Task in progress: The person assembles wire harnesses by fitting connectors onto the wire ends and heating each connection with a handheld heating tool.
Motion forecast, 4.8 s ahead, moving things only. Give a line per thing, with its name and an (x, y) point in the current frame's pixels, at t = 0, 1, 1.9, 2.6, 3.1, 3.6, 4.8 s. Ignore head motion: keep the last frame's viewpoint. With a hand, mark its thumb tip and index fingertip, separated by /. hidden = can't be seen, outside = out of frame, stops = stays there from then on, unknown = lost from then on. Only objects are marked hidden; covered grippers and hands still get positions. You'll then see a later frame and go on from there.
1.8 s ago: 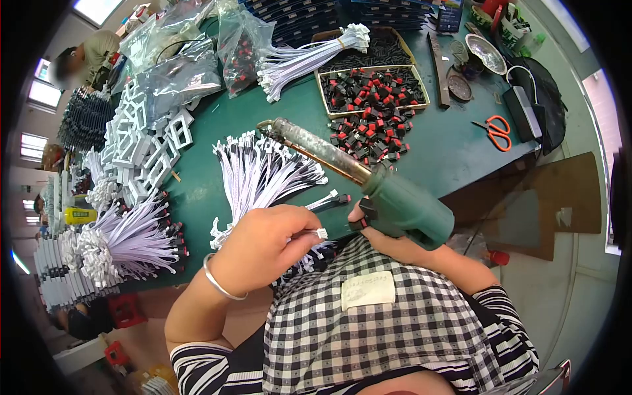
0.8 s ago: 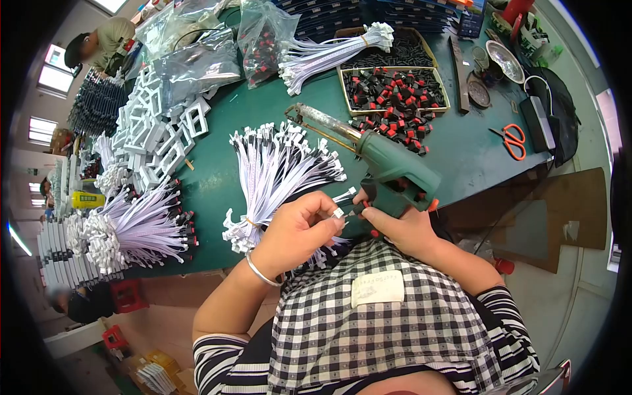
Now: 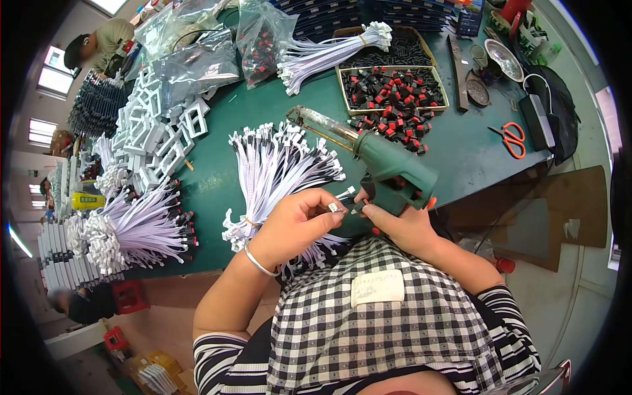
green soldering gun: (375, 153) (363, 163) (437, 243) (432, 244) (369, 151) (377, 145) (376, 148)
white wire with plug: (328, 209) (334, 216) (327, 193) (327, 194) (328, 214) (320, 214) (328, 208)
black and red switch: (358, 206) (354, 210) (343, 188) (344, 189) (348, 207) (359, 202) (353, 200)
left hand: (339, 217)/(343, 211) (337, 223)/(337, 222) (336, 197)/(332, 199) (336, 199)/(332, 199) (336, 219)/(333, 218) (336, 218)/(332, 211) (339, 211)/(328, 185)
right hand: (366, 209)/(364, 193) (359, 216)/(357, 196) (432, 245)/(428, 233) (433, 237)/(423, 231) (366, 206)/(363, 186) (364, 202)/(363, 190) (363, 200)/(362, 192)

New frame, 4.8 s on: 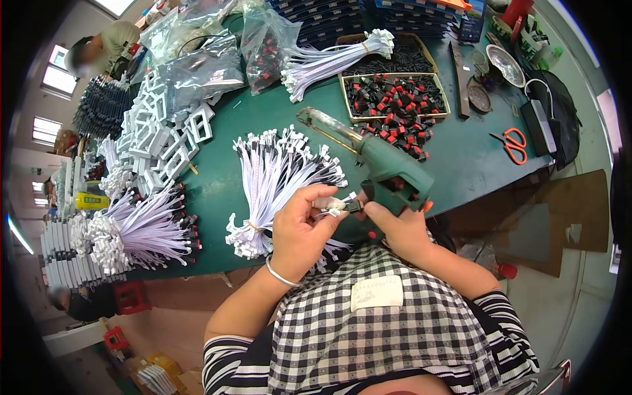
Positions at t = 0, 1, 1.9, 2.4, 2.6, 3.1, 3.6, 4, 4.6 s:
green soldering gun: (377, 155) (376, 184) (366, 199) (437, 236) (432, 249) (426, 248) (441, 194) (376, 168) (382, 163)
white wire with plug: (330, 213) (337, 214) (339, 217) (332, 194) (330, 188) (331, 186) (332, 200) (338, 215) (347, 212)
black and red switch: (354, 206) (359, 213) (354, 224) (350, 191) (348, 184) (348, 183) (351, 194) (358, 209) (365, 209)
left hand: (341, 217)/(330, 192) (345, 219)/(341, 217) (346, 220)/(341, 218) (337, 196)/(332, 198) (336, 191)/(331, 193) (337, 190)/(332, 192) (339, 204)/(333, 203) (342, 218)/(338, 214) (349, 221)/(344, 212)
right hand: (364, 206)/(364, 199) (367, 218)/(362, 198) (359, 226)/(354, 202) (421, 231)/(409, 217) (421, 244)/(412, 246) (412, 246)/(412, 239) (416, 224)/(411, 203) (361, 216)/(358, 196) (368, 214)/(367, 198)

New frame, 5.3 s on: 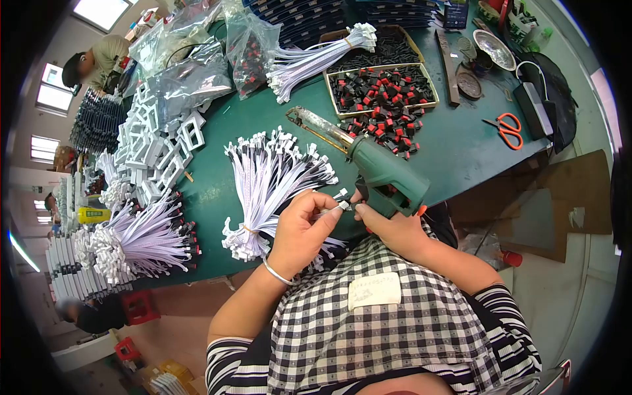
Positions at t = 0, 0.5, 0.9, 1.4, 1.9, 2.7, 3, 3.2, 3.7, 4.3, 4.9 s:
green soldering gun: (369, 158) (369, 175) (375, 184) (371, 191) (367, 177) (476, 171) (470, 169) (466, 165) (481, 168) (473, 163) (428, 171)
white wire with plug: (338, 207) (337, 227) (333, 234) (331, 239) (326, 224) (335, 249) (341, 260) hidden hidden hidden hidden
black and red switch: (354, 206) (356, 225) (353, 234) (352, 239) (347, 222) hidden hidden hidden hidden hidden hidden
black and red switch: hidden hidden hidden hidden hidden hidden hidden hidden hidden (385, 190) (393, 225)
left hand: (335, 216)/(333, 209) (343, 232)/(339, 227) (339, 239)/(338, 236) (338, 243)/(338, 240) (336, 228)/(339, 226) (340, 261)/(341, 231) (339, 268)/(348, 250) (343, 240)/(347, 224) (349, 253)/(341, 244) (381, 200)/(383, 187) (344, 227)/(341, 208)
right hand: (358, 211)/(357, 197) (357, 233)/(359, 217) (358, 238)/(359, 224) (357, 245)/(358, 231) (352, 229)/(352, 212) (453, 204)/(444, 195) (448, 201)/(438, 196) (447, 198)/(437, 192) (461, 198)/(459, 172) (442, 207)/(445, 173) (398, 219)/(396, 205)

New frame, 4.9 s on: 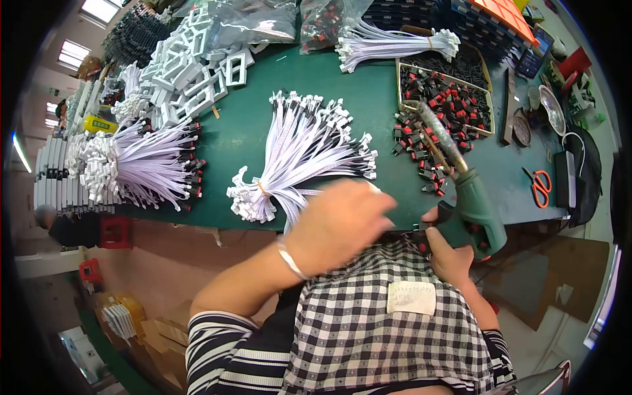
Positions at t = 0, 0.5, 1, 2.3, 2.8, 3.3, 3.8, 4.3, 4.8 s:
green soldering gun: (473, 195) (482, 192) (471, 188) (517, 165) (530, 183) (539, 197) (542, 190) (536, 186) (465, 165)
black and red switch: (422, 234) (430, 231) (428, 225) (467, 195) (484, 208) (496, 212) (498, 213) (492, 209) hidden
left hand: (380, 219)/(386, 198) (299, 155)/(288, 146) (324, 199)/(325, 191) (352, 206)/(363, 196) (356, 195)/(349, 167) (445, 66)/(445, 62) (446, 67)/(444, 59) (452, 78)/(451, 69) (419, 207)/(411, 200)
right hand: (428, 230)/(432, 215) (439, 227)/(444, 210) (432, 228)/(434, 211) (474, 197)/(489, 171) (492, 208)/(507, 179) (502, 218)/(519, 186) (505, 214)/(522, 187) (498, 212)/(515, 185) (431, 210)/(435, 196)

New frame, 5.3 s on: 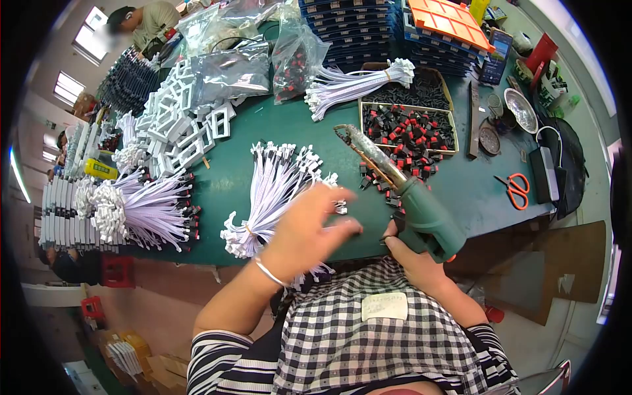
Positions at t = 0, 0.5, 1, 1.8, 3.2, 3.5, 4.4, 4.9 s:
green soldering gun: (420, 202) (416, 193) (362, 194) (356, 196) (353, 183) (370, 177) (368, 187) (382, 183)
white wire with plug: hidden (323, 205) (323, 232) (327, 231) (324, 229) (327, 229) (323, 247) (326, 248)
small black sleeve: (383, 240) (379, 236) (338, 234) (334, 233) hidden hidden hidden hidden
left hand: (347, 219)/(342, 193) (320, 217)/(319, 201) (318, 242)/(319, 234) (319, 239)/(321, 233) (314, 233)/(315, 219) (317, 236)/(321, 229) (327, 254)/(324, 241) (321, 249)/(326, 242)
right hand: (389, 240)/(390, 232) (384, 236)/(386, 227) (344, 242)/(344, 223) (344, 237)/(342, 212) (337, 234)/(343, 220) (342, 233)/(350, 221) (338, 245)/(340, 228) (353, 244)/(351, 226)

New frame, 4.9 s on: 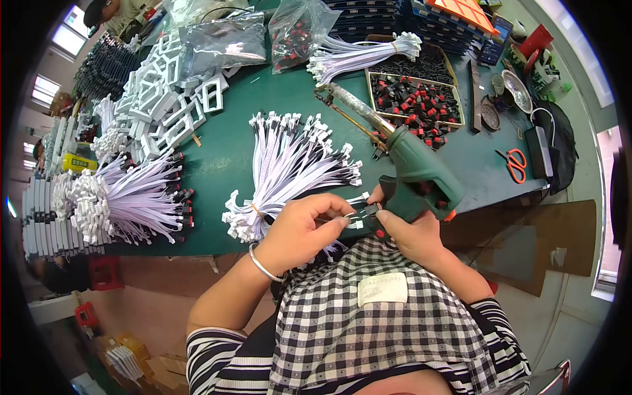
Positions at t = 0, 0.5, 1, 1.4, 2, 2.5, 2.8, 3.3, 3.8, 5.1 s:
green soldering gun: (408, 151) (400, 150) (396, 149) (395, 149) (452, 251) (439, 253) (442, 254) (401, 179) (408, 178) (394, 185)
black and red switch: (369, 210) (366, 208) (364, 207) (363, 206) (359, 184) (360, 184) (360, 185) (359, 213) (374, 210) (372, 217)
white wire with plug: (349, 223) (352, 225) (354, 227) (355, 228) (350, 207) (351, 208) (351, 208) (341, 242) (353, 223) (356, 226)
left hand: (344, 224)/(347, 216) (345, 223)/(345, 217) (350, 222)/(347, 219) (351, 220)/(346, 217) (344, 200)/(341, 198) (346, 198)/(341, 198) (346, 200)/(341, 198) (340, 228)/(337, 224) (346, 230)/(351, 210) (350, 229)/(350, 225)
right hand: (380, 216)/(376, 197) (373, 210)/(373, 197) (373, 209)/(373, 199) (372, 208)/(372, 194) (429, 242)/(427, 238) (419, 253)/(421, 245) (422, 253)/(422, 243) (370, 223)/(368, 191) (377, 216)/(376, 196) (373, 223)/(371, 208)

